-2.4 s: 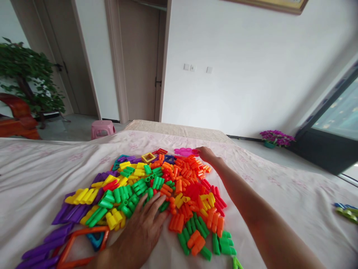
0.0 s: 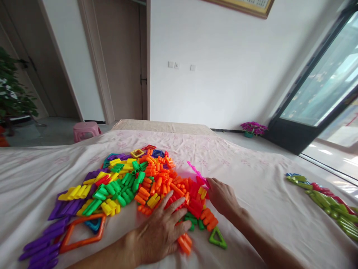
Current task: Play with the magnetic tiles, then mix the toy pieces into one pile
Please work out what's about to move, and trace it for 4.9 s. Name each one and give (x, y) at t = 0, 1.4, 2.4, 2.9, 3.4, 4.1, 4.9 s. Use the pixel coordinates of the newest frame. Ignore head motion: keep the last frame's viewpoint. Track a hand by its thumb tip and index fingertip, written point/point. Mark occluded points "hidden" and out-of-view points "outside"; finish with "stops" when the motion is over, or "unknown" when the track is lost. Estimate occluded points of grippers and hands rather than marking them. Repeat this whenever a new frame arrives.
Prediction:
pink paw-shaped toy: (197, 173) (191, 165) stops
pile of colorful tube blocks: (140, 191) (134, 189) (129, 188) (132, 188) stops
orange triple-tube block: (185, 244) (176, 244) stops
left hand: (181, 243)/(190, 225) (192, 207)/(196, 196) (118, 164)/(117, 157) (132, 169)/(133, 164) unknown
right hand: (209, 187)/(205, 184) (203, 175)/(201, 174) stops

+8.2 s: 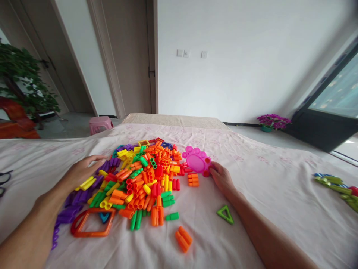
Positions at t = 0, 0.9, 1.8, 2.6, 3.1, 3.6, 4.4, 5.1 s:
orange square magnetic tile: (95, 223) (95, 223) (95, 223) (95, 223) (95, 223) (95, 223) (102, 234) (108, 233)
pile of colorful tube blocks: (139, 182) (138, 182) hidden (137, 183) (137, 183) (137, 183) (143, 185) (145, 185)
left hand: (106, 161)/(106, 159) (119, 165)/(121, 161) unknown

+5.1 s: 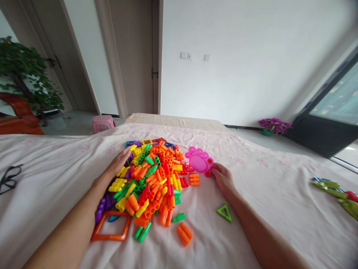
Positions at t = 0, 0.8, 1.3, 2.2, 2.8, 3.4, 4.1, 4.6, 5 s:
pink paw-shaped toy: (199, 161) (165, 141) stops
green triangle magnetic tile: (224, 214) (224, 214) (199, 209) (189, 201) (182, 196) stops
orange triple-tube block: (185, 234) (185, 234) (184, 231) (166, 219) stops
orange tube block: hidden hidden hidden hidden hidden hidden (216, 160) (224, 160) (224, 160)
left hand: (129, 152)/(130, 147) (129, 156)/(130, 151) (125, 157)/(129, 153) stops
right hand: (212, 170)/(209, 167) (195, 152)/(191, 150) (188, 178)/(189, 168) (168, 191)/(170, 177) (179, 172)/(173, 166) (193, 165)/(189, 158) (216, 160)/(218, 156) (177, 169)/(166, 161) (187, 159)/(185, 154)

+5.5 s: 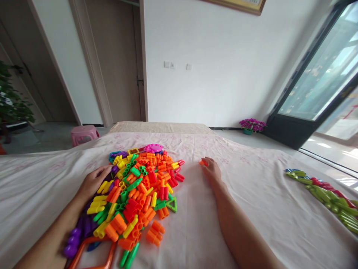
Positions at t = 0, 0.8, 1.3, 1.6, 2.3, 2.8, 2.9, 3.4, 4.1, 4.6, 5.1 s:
orange tube block: hidden (163, 175) (211, 159) stops
right hand: (204, 165)/(202, 160) (168, 181)/(160, 176) (213, 163)/(209, 155) (207, 165)/(204, 156) (166, 183)/(164, 182) (171, 185)/(168, 183) (171, 185)/(168, 183) (166, 181)/(167, 183) (167, 182)/(163, 181) (181, 165)/(178, 164) (179, 166)/(176, 165)

